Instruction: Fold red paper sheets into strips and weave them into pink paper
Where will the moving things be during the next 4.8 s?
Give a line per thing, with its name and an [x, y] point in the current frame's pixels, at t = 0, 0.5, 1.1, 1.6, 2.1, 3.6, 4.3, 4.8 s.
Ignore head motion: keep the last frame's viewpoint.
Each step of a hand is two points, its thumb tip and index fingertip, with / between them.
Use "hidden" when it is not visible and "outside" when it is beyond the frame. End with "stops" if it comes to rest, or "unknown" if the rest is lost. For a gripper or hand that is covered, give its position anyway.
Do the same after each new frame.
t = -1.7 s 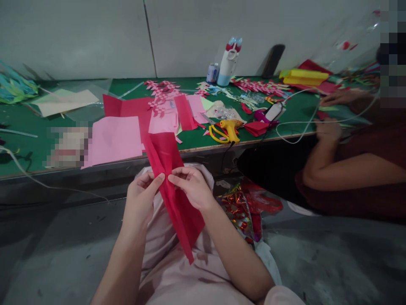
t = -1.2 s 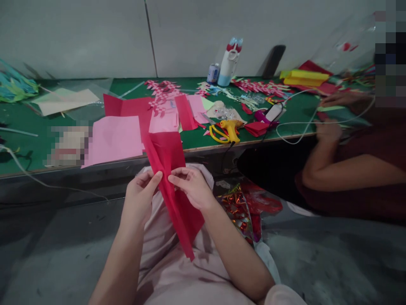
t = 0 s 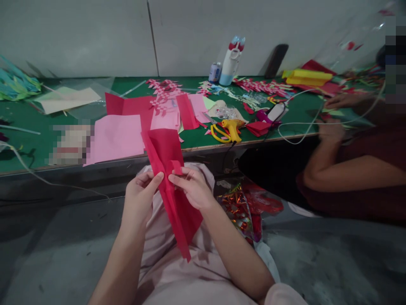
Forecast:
creased red paper sheet: [174, 191] [172, 187] [173, 182] [172, 184] [172, 183] [172, 181] [171, 182] [171, 177]
narrow red paper strip: [177, 168] [185, 172] [175, 185] [186, 170] [173, 175] [198, 180] [186, 192] [180, 190]
left hand: [165, 174]/[162, 179] [165, 173]/[162, 176] [171, 177]/[166, 179] [171, 177]/[167, 179] [170, 177]/[166, 179] [171, 178]/[167, 181] [170, 177]/[165, 179] [174, 181]/[167, 182]
right hand: [169, 177]/[172, 175] [168, 180]/[170, 178] [171, 179]/[175, 175] [172, 178]/[175, 175] [172, 181]/[174, 178] [173, 179]/[176, 179] [171, 184]/[175, 180] [175, 184]/[176, 180]

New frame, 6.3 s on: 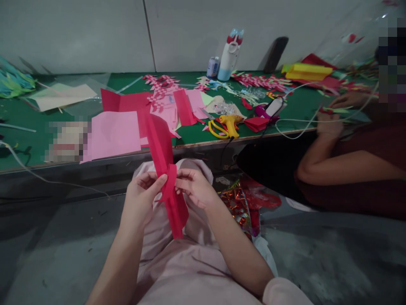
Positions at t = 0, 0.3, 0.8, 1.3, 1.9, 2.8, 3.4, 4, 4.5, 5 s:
creased red paper sheet: [166, 169] [167, 168] [165, 166] [164, 163] [163, 161] [163, 157] [160, 154] stops
narrow red paper strip: [169, 184] [174, 187] [183, 196] [175, 191] [177, 193] [177, 196] [178, 200] [181, 201] [176, 199] [181, 205]
right hand: [170, 184]/[173, 178] [170, 182]/[174, 176] [172, 181]/[174, 177] [173, 182]/[176, 176] [173, 183]/[175, 177] [175, 183]/[177, 178] [174, 188]/[176, 182] [174, 186]/[177, 182] [175, 188]/[178, 182] [175, 190]/[177, 185]

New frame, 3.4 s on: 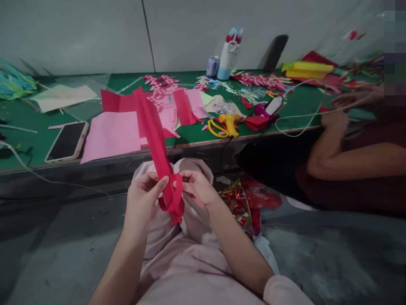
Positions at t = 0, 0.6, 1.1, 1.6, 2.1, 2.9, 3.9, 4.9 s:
creased red paper sheet: [159, 153] [159, 153] [161, 151] [158, 150] [162, 150] [163, 147] [159, 148] [158, 145]
narrow red paper strip: [177, 199] [180, 200] [174, 198] [180, 204] [177, 197] [187, 198] [197, 201] [191, 204]
right hand: [173, 187]/[175, 181] [172, 185]/[176, 181] [174, 186]/[177, 181] [173, 189]/[176, 184] [174, 188]/[178, 180] [174, 187]/[178, 183] [176, 187]/[179, 185] [176, 195]/[178, 187]

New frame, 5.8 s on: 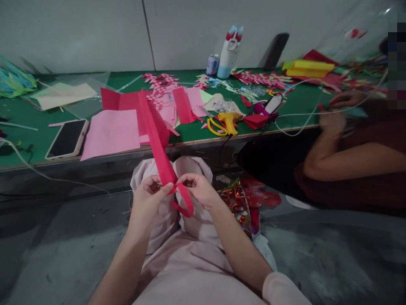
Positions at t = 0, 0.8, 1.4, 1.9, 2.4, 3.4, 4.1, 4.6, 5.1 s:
creased red paper sheet: [157, 140] [157, 141] [158, 145] [119, 149] [115, 140] [108, 121] [132, 156] [149, 196] [160, 194]
narrow red paper strip: [190, 206] [193, 210] [192, 211] [169, 153] [156, 91] hidden [165, 109] stops
left hand: [174, 184]/[165, 181] [174, 185]/[163, 182] [167, 190]/[159, 188] [76, 172]/[79, 167] unknown
right hand: [175, 190]/[178, 185] [176, 192]/[178, 188] [185, 187]/[182, 186] [174, 122]/[169, 124] [157, 63]/[156, 67] [127, 96]/[132, 111] [124, 149]/[131, 149] [163, 190]/[157, 192] [170, 188]/[165, 186]

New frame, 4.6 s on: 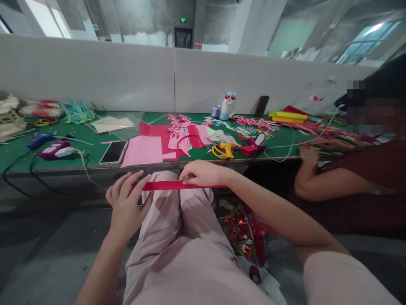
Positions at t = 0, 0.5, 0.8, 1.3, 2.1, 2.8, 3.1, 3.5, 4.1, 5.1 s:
creased red paper sheet: [178, 185] [180, 191] [183, 193] [185, 207] [175, 225] [178, 216] [177, 216] [176, 218] [173, 222] [176, 207]
left hand: [150, 192]/[150, 176] [164, 198]/[166, 192] [164, 199]/[165, 195] [172, 205]/[172, 209] [163, 211]/[162, 216] [154, 214]/[154, 216] [152, 215]/[152, 218] [160, 214]/[159, 218] [155, 214]/[154, 218] [139, 196]/[137, 191]
right hand: [186, 182]/[181, 185] [187, 188]/[183, 187] [184, 200]/[184, 191] [182, 204]/[183, 203] [201, 205]/[201, 205] [203, 212]/[201, 202] [205, 208]/[203, 209] [196, 211]/[192, 207] [207, 204]/[207, 205] [222, 203]/[222, 205]

